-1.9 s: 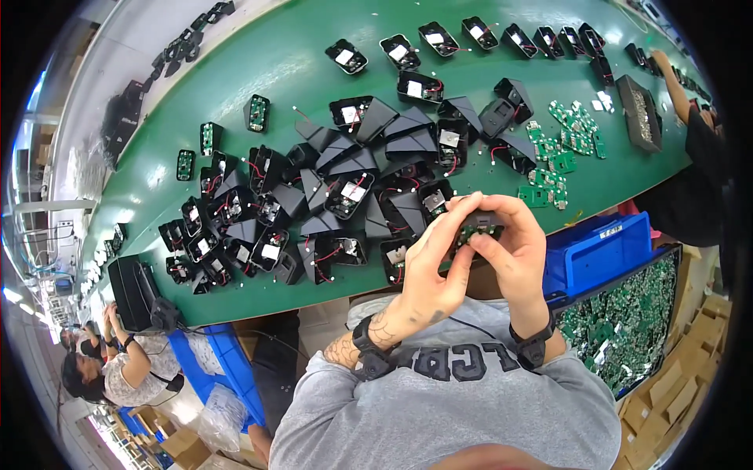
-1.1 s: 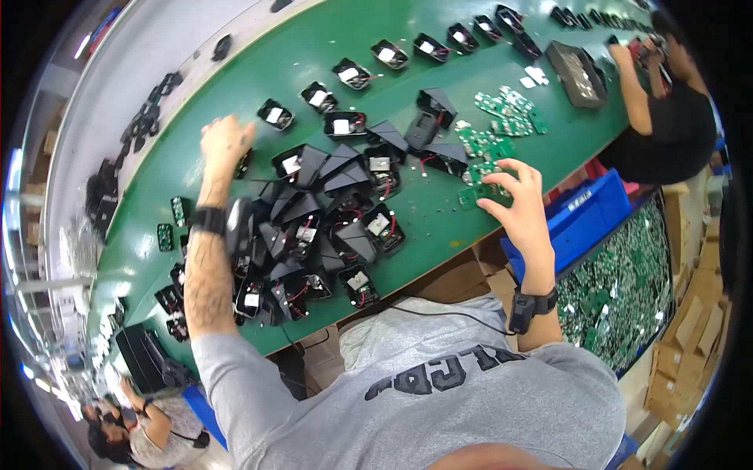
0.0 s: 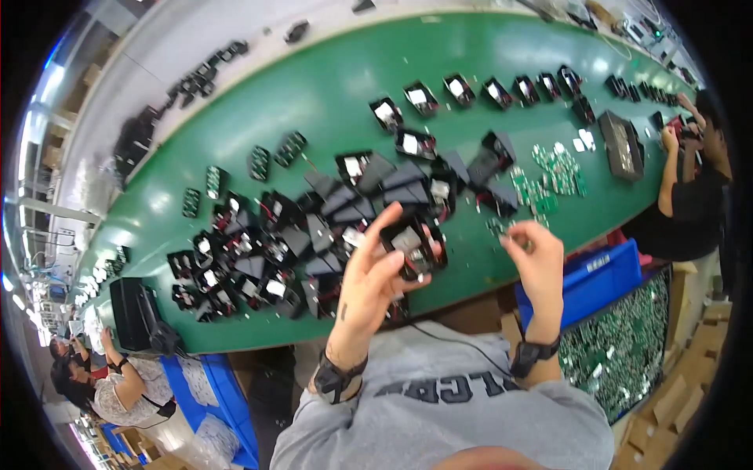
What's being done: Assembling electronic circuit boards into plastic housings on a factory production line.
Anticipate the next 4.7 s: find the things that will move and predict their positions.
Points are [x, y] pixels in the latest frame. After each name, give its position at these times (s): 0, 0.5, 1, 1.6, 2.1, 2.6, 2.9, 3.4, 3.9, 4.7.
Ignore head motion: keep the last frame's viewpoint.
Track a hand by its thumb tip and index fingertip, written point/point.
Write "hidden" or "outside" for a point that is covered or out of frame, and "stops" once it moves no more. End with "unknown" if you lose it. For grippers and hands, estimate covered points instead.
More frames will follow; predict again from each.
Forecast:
black plastic housing: [413, 246] [427, 257] [441, 261] [437, 262] [432, 263] [428, 267] [428, 266] [431, 269] [436, 272] [444, 277]
green circuit board: [500, 230] [472, 285] [454, 261] [441, 268] [446, 256] [442, 258] [446, 261] [454, 262] [459, 266] [468, 269]
left hand: [402, 255]/[399, 211] [428, 264]/[411, 220] [452, 284]/[433, 226] [449, 286]/[437, 230] [451, 277]/[437, 234] [444, 279]/[428, 246] [442, 281]/[437, 246] [443, 286]/[448, 250] [443, 292]/[453, 256] [440, 303]/[462, 268]
right hand: [507, 246]/[512, 232] [472, 286]/[480, 277] [466, 273]/[474, 255] [452, 292]/[458, 273] [463, 280]/[467, 275] [454, 281]/[456, 268] [451, 287]/[458, 278] [457, 286]/[465, 274] [462, 290]/[470, 278] [466, 294]/[473, 285]

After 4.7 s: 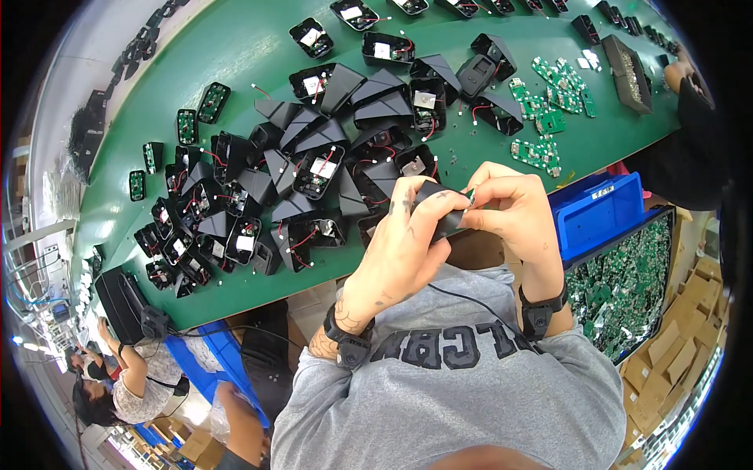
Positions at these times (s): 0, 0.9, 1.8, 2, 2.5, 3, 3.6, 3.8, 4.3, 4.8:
black plastic housing: [438, 209] [407, 211] [436, 212] [442, 213] [362, 140] [219, 72] [208, 83] [200, 91] stops
black plastic housing: [312, 38] [312, 38] [312, 38] [312, 38] [312, 38] [312, 38] [258, 50] [342, 161] [386, 199] [387, 201]
green circuit board: [468, 197] [438, 216] [435, 213] [442, 216] [375, 132] [299, 108] [219, 93] [198, 91] stops
green circuit board: [551, 156] [551, 156] [551, 156] [551, 156] [551, 156] [547, 155] [533, 153] [478, 185] [441, 217] [442, 217]
left hand: [435, 238]/[459, 196] [422, 208]/[422, 172] [440, 223]/[423, 167] [449, 229]/[430, 179] [354, 150]/[353, 104] [228, 65]/[218, 56] [273, 57]/[265, 46] [344, 156]/[334, 113] [397, 198]/[386, 162] [396, 200]/[383, 163]
right hand: [465, 226]/[473, 216] [456, 203]/[456, 193] [444, 214]/[433, 167] [444, 221]/[432, 169] [492, 183]/[496, 142] [552, 168]/[561, 157] [544, 163]/[544, 153] [488, 190]/[483, 175] [453, 218]/[452, 208] [450, 217]/[450, 206]

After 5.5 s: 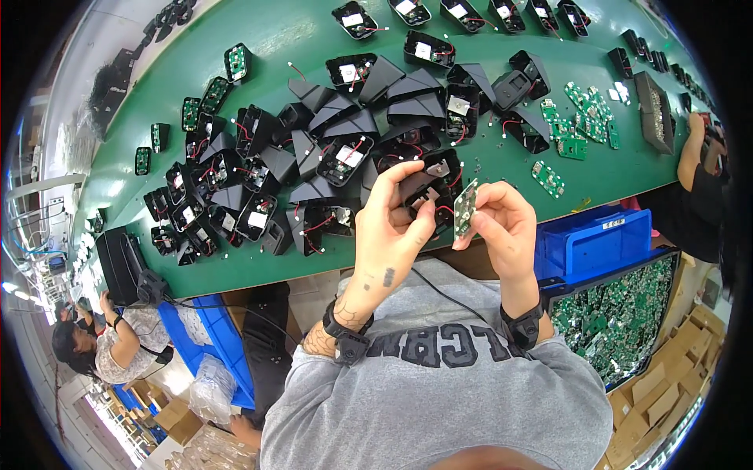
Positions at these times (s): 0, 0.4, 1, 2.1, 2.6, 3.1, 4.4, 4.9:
black plastic housing: [424, 200] [423, 197] [421, 201] [422, 200] [419, 200] [416, 206] [430, 216] [430, 211]
green circuit board: [465, 209] [446, 206] [440, 202] [442, 196] [442, 202] [449, 204] [449, 219] [450, 231]
left hand: [430, 206]/[416, 162] [430, 210]/[419, 165] [441, 211]/[433, 173] [430, 208]/[430, 159] [435, 212]/[425, 169] [433, 217]/[437, 176] [444, 234]/[447, 180] [438, 224]/[437, 179]
right hand: [475, 216]/[473, 205] [464, 214]/[467, 202] [458, 233]/[462, 220] [468, 204]/[469, 198] [461, 215]/[469, 208] [450, 224]/[459, 218] [463, 219]/[467, 207] [466, 227]/[469, 220]

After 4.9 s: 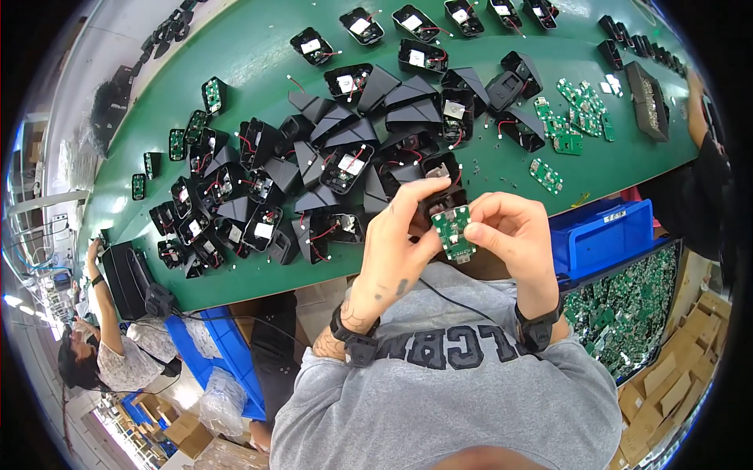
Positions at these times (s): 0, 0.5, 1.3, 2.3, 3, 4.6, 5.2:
black plastic housing: [433, 214] [451, 210] [460, 217] [303, 95] [234, 86] stops
black plastic housing: [312, 46] [312, 46] [312, 46] [312, 46] [293, 60] [432, 203] [432, 207]
green circuit board: [453, 231] [453, 210] [460, 217] [304, 91] hidden [241, 87] [241, 87]
green circuit board: [546, 176] [546, 176] [546, 176] [549, 173] [551, 180] [456, 213] [454, 210]
left hand: [441, 226]/[438, 182] [462, 229]/[445, 169] [459, 233]/[455, 193] [316, 110]/[295, 72] [299, 60]/[288, 46] [460, 226]/[446, 170] [458, 231]/[433, 168]
right hand: [468, 227]/[470, 221] [465, 214]/[476, 201] [462, 222]/[456, 177] [539, 182]/[548, 162] [559, 181]/[565, 170] [480, 214]/[483, 191] [482, 233]/[477, 225]

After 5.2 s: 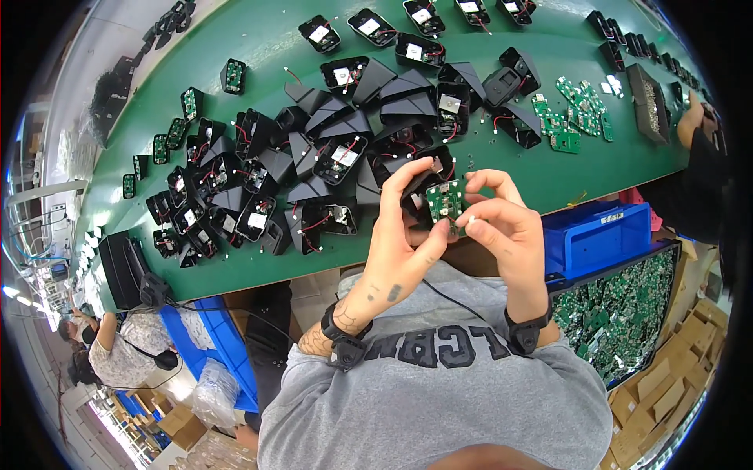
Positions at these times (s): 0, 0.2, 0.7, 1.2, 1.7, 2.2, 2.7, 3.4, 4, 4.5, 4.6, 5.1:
black plastic housing: [424, 200] [428, 196] [433, 206] [427, 210] [424, 214] [439, 208] [453, 218] [307, 100] [271, 86] [241, 75] stops
black plastic housing: [319, 33] [319, 33] [319, 33] [319, 33] [319, 33] [319, 33] [319, 33] [319, 33] [294, 47] [411, 163] [416, 183] [428, 201]
green circuit board: [445, 202] [451, 204] [464, 214] [457, 219] [457, 214] [443, 214] [452, 217] [311, 98] [273, 84] [241, 75] stops
green circuit board: [541, 110] [541, 110] [541, 110] [541, 110] [541, 110] [541, 110] [541, 110] [541, 110] [574, 160] [502, 194] [482, 210] [460, 214]
left hand: [450, 225]/[425, 161] [440, 224]/[432, 170] [426, 231]/[453, 188] [430, 235]/[450, 192] [434, 231]/[439, 180] [439, 240]/[446, 177] [452, 240]/[453, 194] [325, 116]/[303, 73] [298, 47]/[283, 38] [399, 137]/[406, 105] [422, 171]/[426, 143] [437, 194]/[441, 165]
right hand: [473, 227]/[468, 219] [457, 232]/[457, 230] [453, 237]/[449, 235] [449, 235]/[459, 211] [469, 205]/[468, 199] [457, 217]/[468, 193] [457, 225]/[447, 184] [563, 143]/[567, 130] [576, 162]/[584, 157] [518, 191]/[508, 178] [496, 198]/[485, 191] [471, 211]/[467, 205]

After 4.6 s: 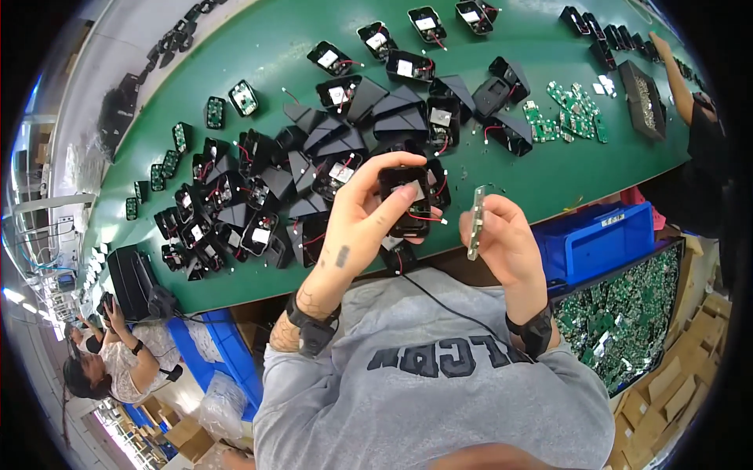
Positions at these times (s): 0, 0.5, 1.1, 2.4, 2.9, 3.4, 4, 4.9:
black plastic housing: [404, 200] [420, 216] [420, 215] [411, 218] [411, 217] [420, 217] [420, 219] [441, 223]
green circuit board: [475, 222] [454, 227] [431, 209] [438, 212] [441, 219] [447, 224] [449, 218] [446, 223]
left hand: [413, 187]/[417, 160] [429, 209]/[433, 181] [443, 239]/[429, 180] [430, 228]/[431, 183] [430, 231]/[435, 193] [429, 232]/[445, 201] [444, 243]/[434, 176] [450, 245]/[436, 174]
right hand: [488, 210]/[477, 204] [464, 224]/[460, 218] [467, 229]/[466, 212] [441, 230]/[443, 230] [445, 232]/[443, 230] [443, 233]/[446, 226] [455, 224]/[464, 214] [456, 224]/[466, 205]

